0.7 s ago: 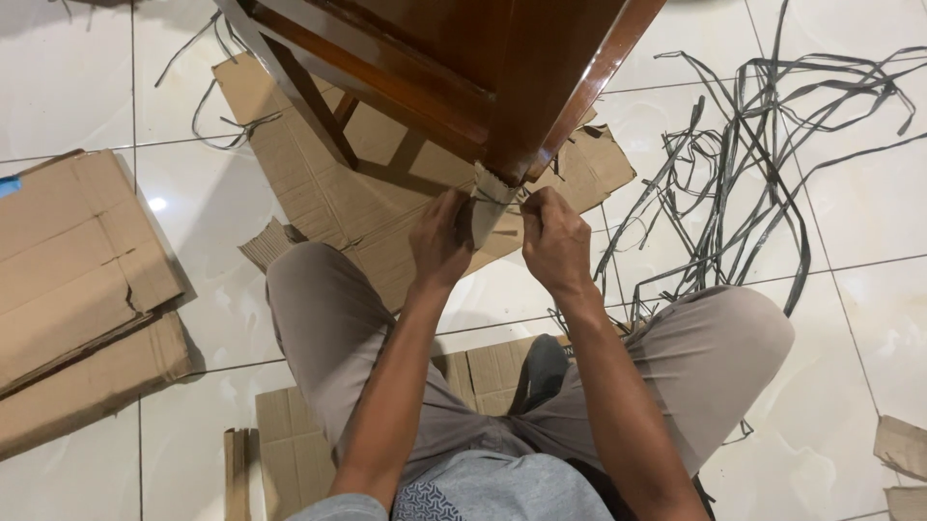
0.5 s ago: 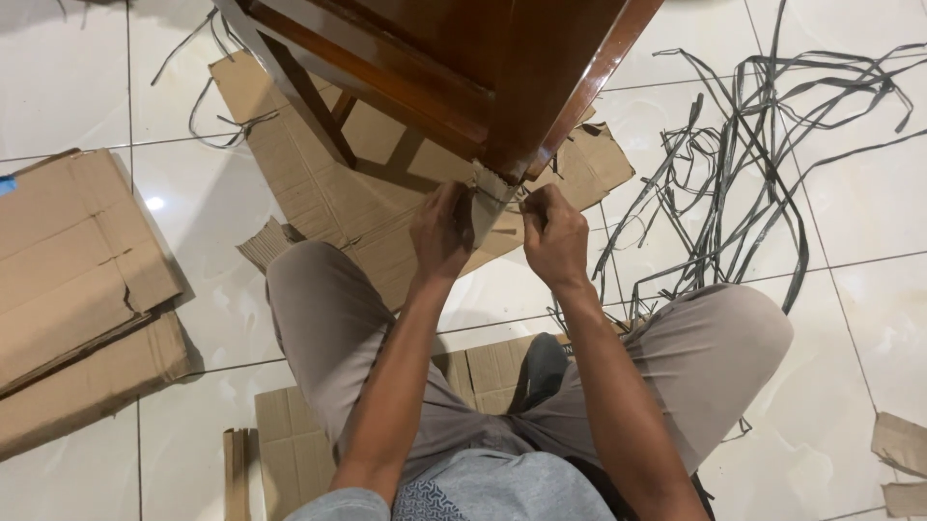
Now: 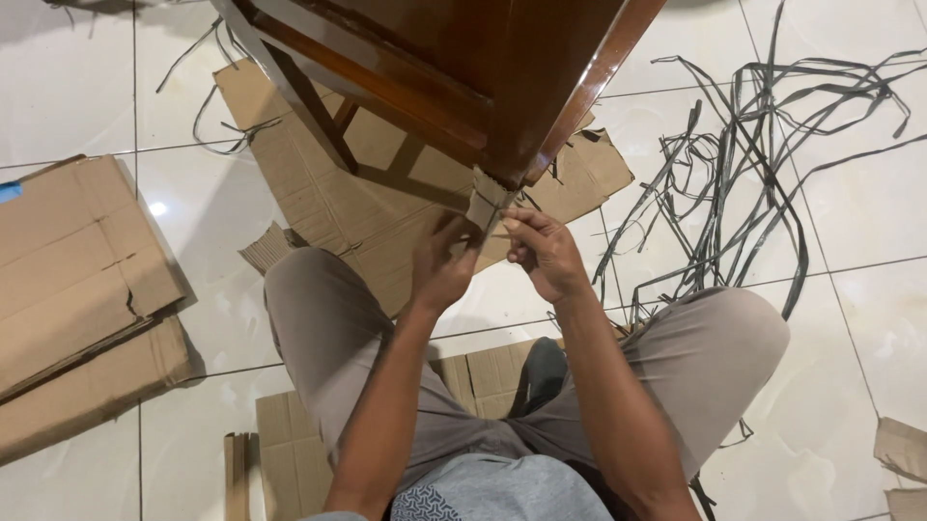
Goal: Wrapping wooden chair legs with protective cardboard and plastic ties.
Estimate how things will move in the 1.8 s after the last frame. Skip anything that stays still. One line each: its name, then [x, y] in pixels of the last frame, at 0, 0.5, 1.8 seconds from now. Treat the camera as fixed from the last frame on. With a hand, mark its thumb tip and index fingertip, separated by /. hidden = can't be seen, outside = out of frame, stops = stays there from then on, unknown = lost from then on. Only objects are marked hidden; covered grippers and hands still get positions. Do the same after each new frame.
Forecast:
left hand: [482, 234]/[480, 234] [477, 220]/[483, 226] [495, 211]/[494, 212]

